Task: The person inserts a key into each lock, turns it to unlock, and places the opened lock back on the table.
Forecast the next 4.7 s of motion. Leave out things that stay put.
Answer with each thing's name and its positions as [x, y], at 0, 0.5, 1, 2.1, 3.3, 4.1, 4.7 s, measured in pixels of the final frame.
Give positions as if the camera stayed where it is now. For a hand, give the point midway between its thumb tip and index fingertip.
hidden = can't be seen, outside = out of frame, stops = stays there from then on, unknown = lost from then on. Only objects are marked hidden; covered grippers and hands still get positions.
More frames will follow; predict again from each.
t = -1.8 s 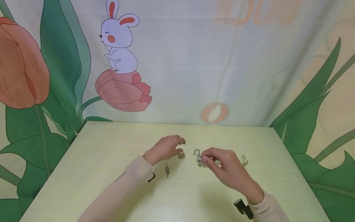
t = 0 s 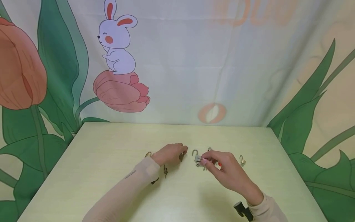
brass padlock with silver shackle: [181, 156] [181, 155] [184, 152] [180, 144] [178, 150] stops
small silver keys on a ring: [203, 159] [203, 159] [203, 160] [201, 155] [192, 156] stops
left hand: [177, 152] [177, 151] [180, 148] [179, 142] [179, 150] stops
right hand: [194, 157] [193, 157] [194, 158] [193, 153] [186, 153] stops

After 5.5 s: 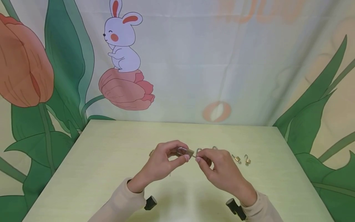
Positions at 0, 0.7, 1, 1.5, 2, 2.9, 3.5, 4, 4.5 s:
right hand: [191, 155] [187, 154] [188, 153] [188, 152] [188, 152] [187, 151] stops

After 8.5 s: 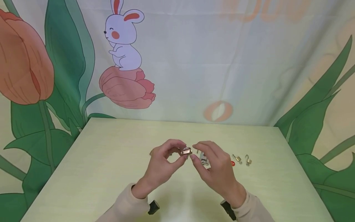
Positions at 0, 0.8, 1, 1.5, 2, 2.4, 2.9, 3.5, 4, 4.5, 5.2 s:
right hand: [187, 147] [189, 149] [191, 149] [192, 150] [191, 150] [193, 145] [198, 149] [197, 159] [197, 160] [196, 158] [196, 155]

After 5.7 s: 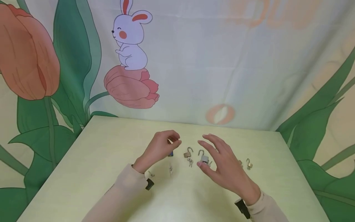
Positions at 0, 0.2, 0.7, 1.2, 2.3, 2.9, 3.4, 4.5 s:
small silver keys on a ring: [171, 169] [171, 169] [171, 169] [171, 169] [170, 170] [169, 169] [171, 167] [186, 147]
left hand: [177, 138] [172, 137] [167, 140] [163, 145] [165, 149] [164, 149] [162, 149] [168, 147]
right hand: [192, 148] [186, 147] [175, 148] [167, 157] [170, 163] [170, 164] [170, 159] [183, 142]

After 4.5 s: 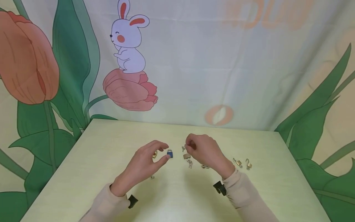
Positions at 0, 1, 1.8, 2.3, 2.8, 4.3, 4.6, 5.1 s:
small silver keys on a ring: [184, 148] [189, 147] [188, 146] [189, 147] [188, 150] [187, 151] [189, 151] [193, 152]
left hand: [167, 148] [185, 146] [181, 144] [179, 143] [182, 143] [182, 146] [176, 140] [171, 139]
right hand: [182, 143] [186, 142] [189, 143] [190, 148] [187, 150] [182, 150] [184, 150] [187, 150]

